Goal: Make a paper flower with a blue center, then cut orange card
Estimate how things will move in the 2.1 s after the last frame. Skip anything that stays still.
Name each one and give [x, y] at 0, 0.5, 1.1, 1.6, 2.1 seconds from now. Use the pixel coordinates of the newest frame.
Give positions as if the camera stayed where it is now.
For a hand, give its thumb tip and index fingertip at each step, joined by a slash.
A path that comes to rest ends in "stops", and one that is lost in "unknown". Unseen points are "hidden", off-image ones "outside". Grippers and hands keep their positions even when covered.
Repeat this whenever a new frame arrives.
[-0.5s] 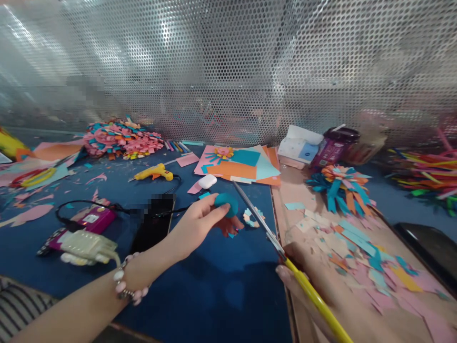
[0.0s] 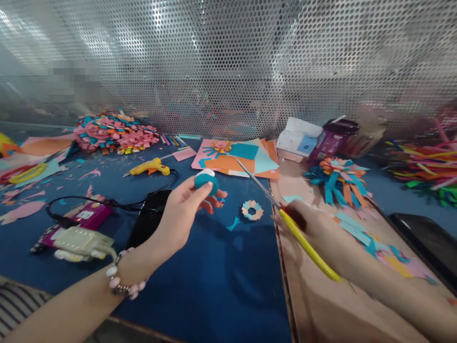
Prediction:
scissors with yellow and red handles: [278, 207] [257, 182] [253, 184] [253, 184] [256, 182]
blue paper circle: [206, 183] [191, 174] [203, 182] [211, 187] [224, 197]
blue paper scrap: [233, 224] [233, 224] [279, 237] [314, 246] hidden
left hand: [214, 182]/[215, 184] [200, 173]/[197, 185] [211, 181]/[210, 189] [220, 187]/[220, 191] [228, 195]/[228, 205]
right hand: [273, 213]/[289, 222] [258, 184]/[259, 175] [239, 244]/[222, 226] [316, 225]/[304, 217] [263, 186]/[268, 186]

